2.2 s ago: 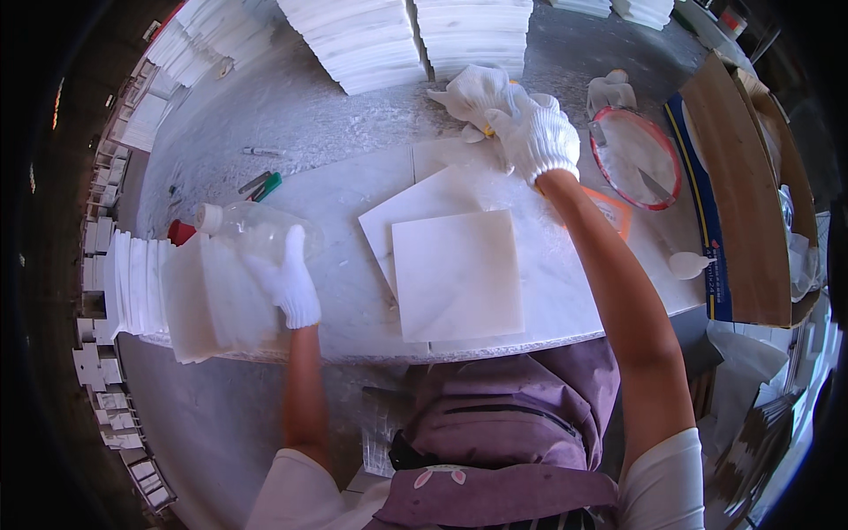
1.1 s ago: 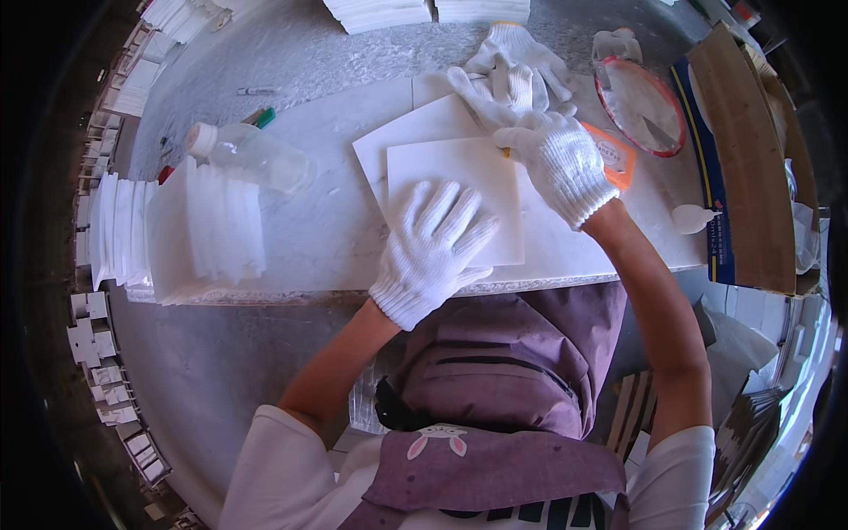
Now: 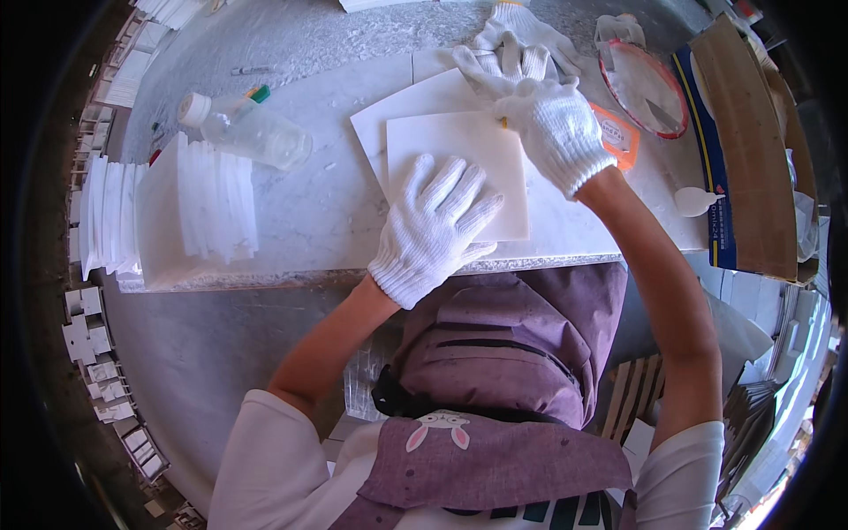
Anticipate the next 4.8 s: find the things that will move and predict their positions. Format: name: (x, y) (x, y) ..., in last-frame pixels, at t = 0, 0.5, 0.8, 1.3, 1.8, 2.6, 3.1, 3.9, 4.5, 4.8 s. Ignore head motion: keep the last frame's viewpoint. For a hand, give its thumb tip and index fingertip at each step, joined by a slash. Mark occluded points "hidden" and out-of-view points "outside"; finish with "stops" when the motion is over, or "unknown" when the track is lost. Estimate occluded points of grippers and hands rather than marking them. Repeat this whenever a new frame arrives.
white knit glove with yellow cuff: (509, 79) (494, 88) (510, 95) (509, 78) (509, 82) (513, 104) (508, 77) (516, 98) (515, 86) (511, 82)
right hand: (516, 121)/(505, 118) (528, 124)/(511, 121) (533, 138)/(523, 137) (530, 111)/(520, 109) (518, 126)/(508, 116) (525, 161)/(514, 150) (521, 119)/(508, 115) (535, 154)/(522, 142) (530, 137)/(522, 134) (529, 128)/(520, 128)

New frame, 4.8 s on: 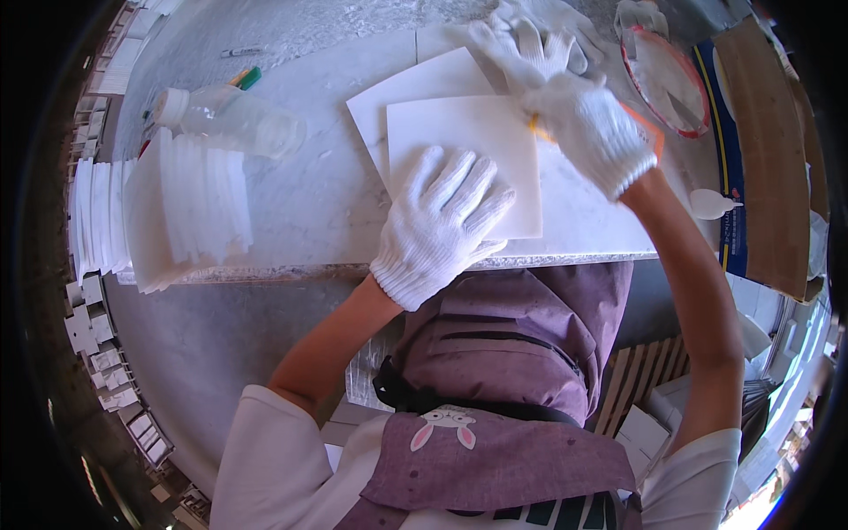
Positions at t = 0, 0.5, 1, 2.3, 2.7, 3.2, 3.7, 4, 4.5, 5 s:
white knit glove with yellow cuff: (527, 64) (536, 67) (529, 57) (523, 54) (515, 55) (519, 55) (522, 43) (526, 69) (531, 57) (553, 62)
left hand: (495, 242)/(503, 194) (495, 241)/(503, 195) (495, 238)/(502, 191) (492, 243)/(498, 197) (492, 243)/(502, 199) (496, 242)/(504, 197) (498, 236)/(506, 189) (498, 237)/(505, 190) (495, 236)/(502, 189) (287, 166)/(222, 167)
right hand: (546, 115)/(535, 113) (546, 122)/(534, 112) (539, 109)/(529, 101) (531, 95)/(521, 91) (526, 91)/(524, 85) (536, 97)/(529, 94) (549, 69)/(539, 60) (535, 118)/(529, 112) (536, 99)/(524, 99) (585, 99)/(579, 87)

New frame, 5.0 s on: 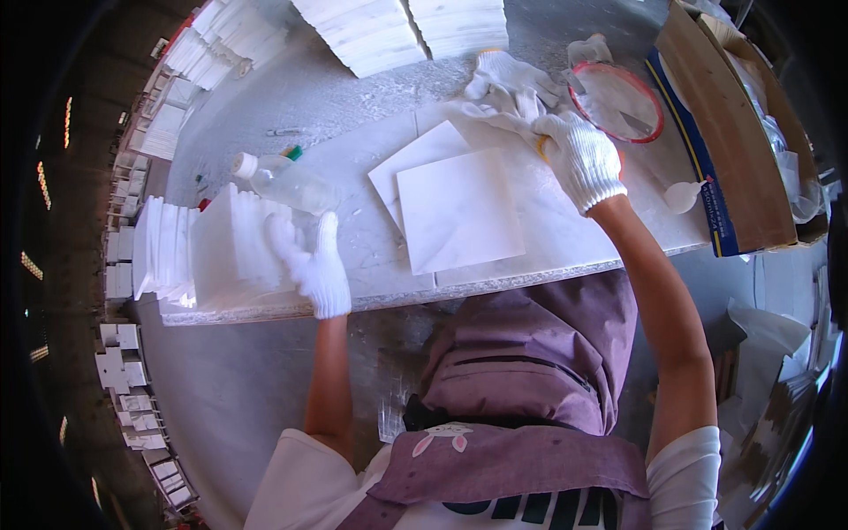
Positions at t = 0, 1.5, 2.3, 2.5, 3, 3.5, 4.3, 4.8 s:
clear plastic bottle: (286, 183) (417, 171) (292, 182) (284, 196) stops
left hand: (328, 217)/(277, 217) (395, 197)/(401, 140) (311, 176)/(258, 173) (310, 191)/(262, 194) (336, 238)/(299, 226) (458, 271)/(460, 222) (447, 259)/(468, 227) (451, 265)/(473, 230)

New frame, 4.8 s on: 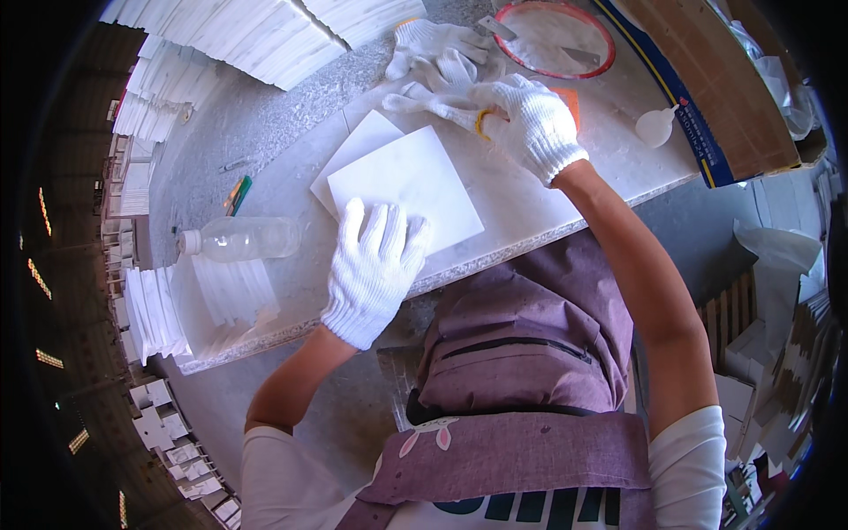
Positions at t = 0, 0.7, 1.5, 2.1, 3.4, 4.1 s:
white knit glove with yellow cuff: (448, 102) (427, 115) (443, 115) (430, 100) (414, 89) (404, 108)
left hand: (412, 260)/(421, 221) (446, 268)/(435, 214) (444, 264)/(440, 222) (446, 263)/(440, 222) stops
right hand: (488, 114)/(477, 100) (449, 160)/(439, 150) (458, 158)/(439, 148) (446, 142)/(431, 130) (437, 91)/(418, 93) (421, 134)/(400, 123)

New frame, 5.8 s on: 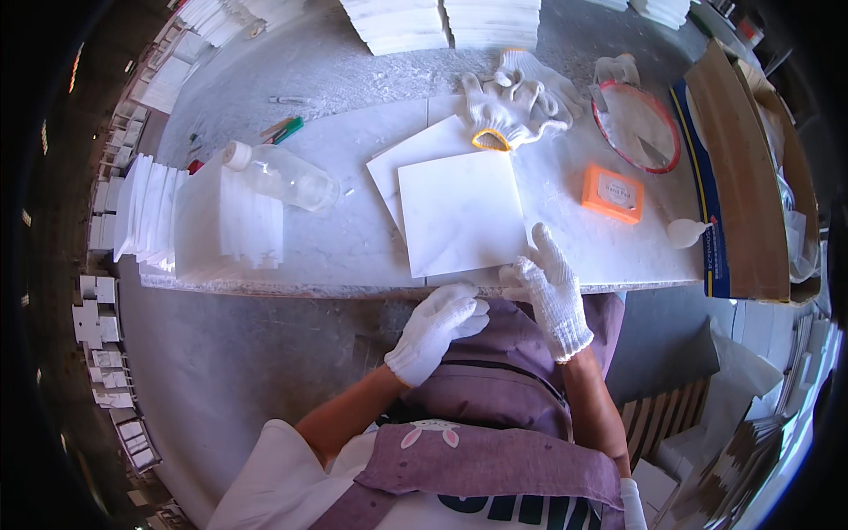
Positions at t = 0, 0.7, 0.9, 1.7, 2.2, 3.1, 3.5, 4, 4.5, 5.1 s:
white knit glove with yellow cuff: (506, 117) (506, 117) (506, 117) (506, 117) (506, 117) (503, 108) (476, 96) stops
white square marble tile: (462, 213) (442, 226) (441, 230) (182, 214) (201, 199) (192, 212) stops
white square marble tile: (431, 176) (431, 176) (431, 176) (431, 176) (431, 176) (431, 176) (440, 187) (449, 199) (456, 212) (460, 210)
left hand: (466, 302)/(473, 292) (425, 262)/(450, 254) (424, 267)/(433, 258) (156, 254)/(164, 235) (164, 245)/(189, 253) (494, 184)/(504, 148) (424, 154)/(414, 127) (420, 166)/(411, 143) (389, 208)/(383, 185) (396, 198)/(388, 182)
right hand: (522, 261)/(539, 232) (488, 265)/(486, 272) (484, 278)/(481, 280) (522, 335)/(503, 331) (544, 326)/(525, 322) (557, 347)/(539, 346) (506, 328)/(489, 322) (489, 304)/(484, 275) (522, 282)/(539, 245) (478, 319)/(498, 265)

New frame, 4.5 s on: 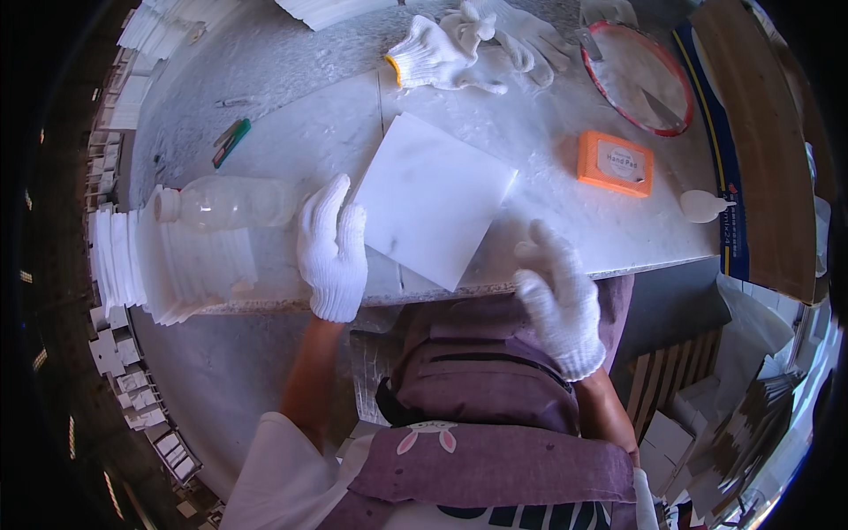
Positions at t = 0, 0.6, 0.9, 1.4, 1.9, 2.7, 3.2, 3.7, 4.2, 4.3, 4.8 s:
white square marble tile: (429, 200) (432, 199) (430, 203) (422, 211) (420, 209) (420, 209) (420, 211) (414, 209) (405, 209) (404, 213) (531, 248)
left hand: (351, 209)/(340, 183) (357, 195)/(348, 174) (363, 218)/(349, 200) (436, 227)/(401, 171) (520, 317)/(527, 244) (335, 267)/(350, 258) (355, 261)/(340, 226) (351, 221)/(332, 203) (343, 212)/(349, 203) (343, 217)/(355, 204) (467, 274)/(468, 267)
right hand: (512, 282)/(530, 233) (466, 322)/(483, 260) (457, 326)/(479, 255) (498, 306)/(513, 256) (579, 308)/(589, 269) (549, 312)/(535, 308) (487, 309)/(502, 255) (433, 340)/(463, 267) (449, 331)/(472, 262) (472, 320)/(496, 254) (575, 312)/(563, 291)

